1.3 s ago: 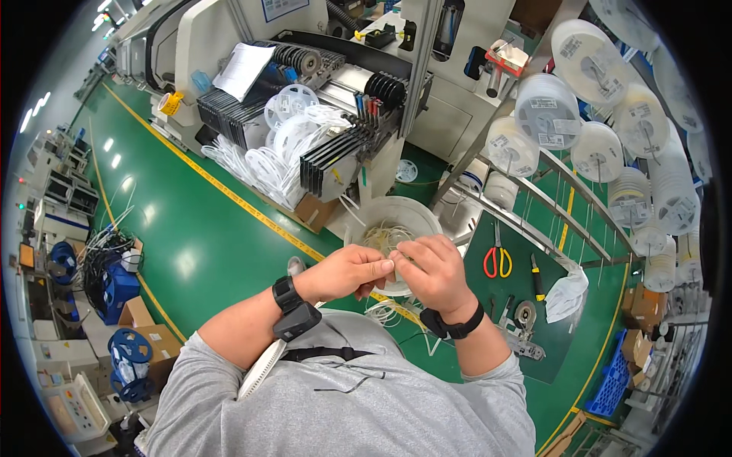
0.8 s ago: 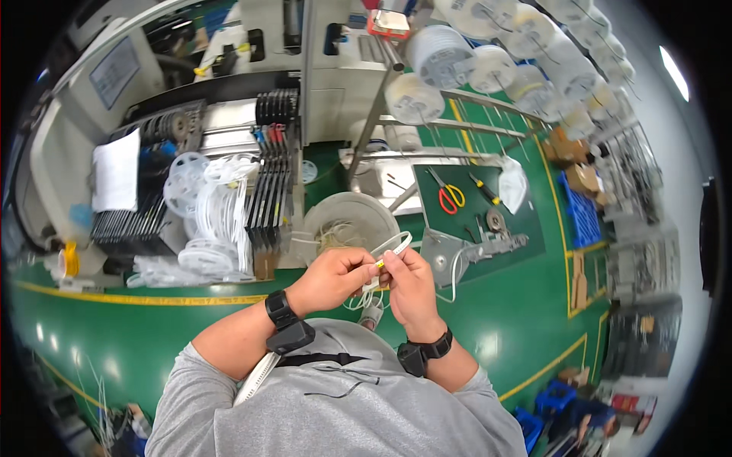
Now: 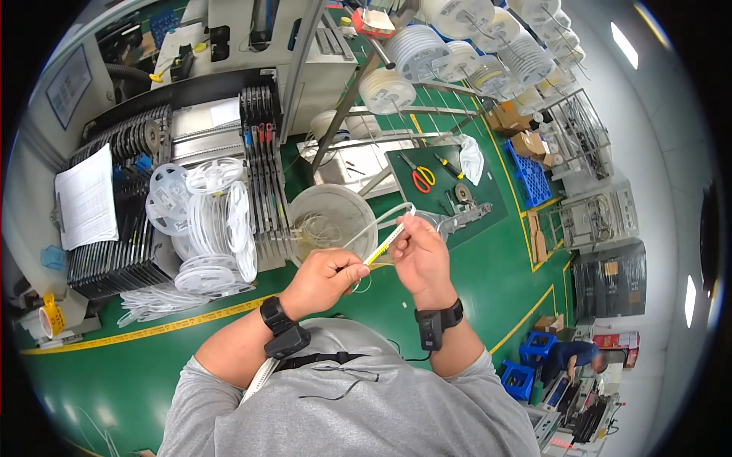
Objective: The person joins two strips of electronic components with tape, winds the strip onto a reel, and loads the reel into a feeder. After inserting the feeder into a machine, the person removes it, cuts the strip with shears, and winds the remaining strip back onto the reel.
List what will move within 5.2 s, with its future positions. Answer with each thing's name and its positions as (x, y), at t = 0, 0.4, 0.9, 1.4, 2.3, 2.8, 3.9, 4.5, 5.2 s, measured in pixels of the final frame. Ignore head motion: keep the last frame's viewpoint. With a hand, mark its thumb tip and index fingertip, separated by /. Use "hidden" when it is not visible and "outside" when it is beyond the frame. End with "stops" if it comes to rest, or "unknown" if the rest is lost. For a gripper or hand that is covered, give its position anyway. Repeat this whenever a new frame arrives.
white component strip with yellow splice: (379, 250) (389, 239) (378, 245) (340, 261) (370, 292) (438, 293) (461, 347) (411, 331) (433, 370)
white plastic reel: (258, 380) (258, 380) (258, 380) (258, 380) (310, 369) (422, 337) (419, 364) (420, 368) (394, 377)
left hand: (364, 270)/(357, 278) (379, 258)/(378, 268) (381, 260)/(381, 269) (344, 277)/(347, 282) (345, 330)/(354, 331) (445, 316)/(434, 316) (456, 368)/(454, 368) (428, 344)/(429, 348) (422, 399)/(425, 394)
right hand: (402, 224)/(397, 230) (393, 246)/(383, 242) (384, 240)/(381, 236) (365, 233)/(366, 231) (332, 374)/(316, 376) (437, 359)/(431, 347) (435, 404)/(440, 376) (413, 419)/(422, 392) (396, 425)/(398, 398)

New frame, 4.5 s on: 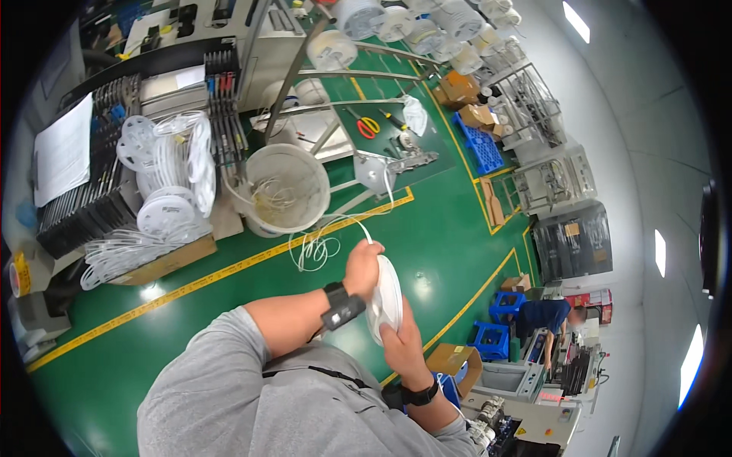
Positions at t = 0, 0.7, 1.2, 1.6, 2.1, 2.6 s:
white component strip with yellow splice: (365, 232) (393, 264) (370, 246) (390, 262) (357, 250) (331, 257)
white plastic reel: (385, 299) (356, 315) (369, 323) (362, 331) (361, 324) (357, 323)
left hand: (384, 243)/(386, 251) (389, 300)/(391, 296) (381, 286)/(384, 277) (387, 296)/(390, 290) (373, 272)/(372, 274) (351, 261)/(355, 270)
right hand: (385, 327)/(388, 293) (367, 340)/(364, 306) (366, 336)/(367, 302) (367, 343)/(366, 313) (363, 342)/(364, 309) (357, 351)/(360, 317)

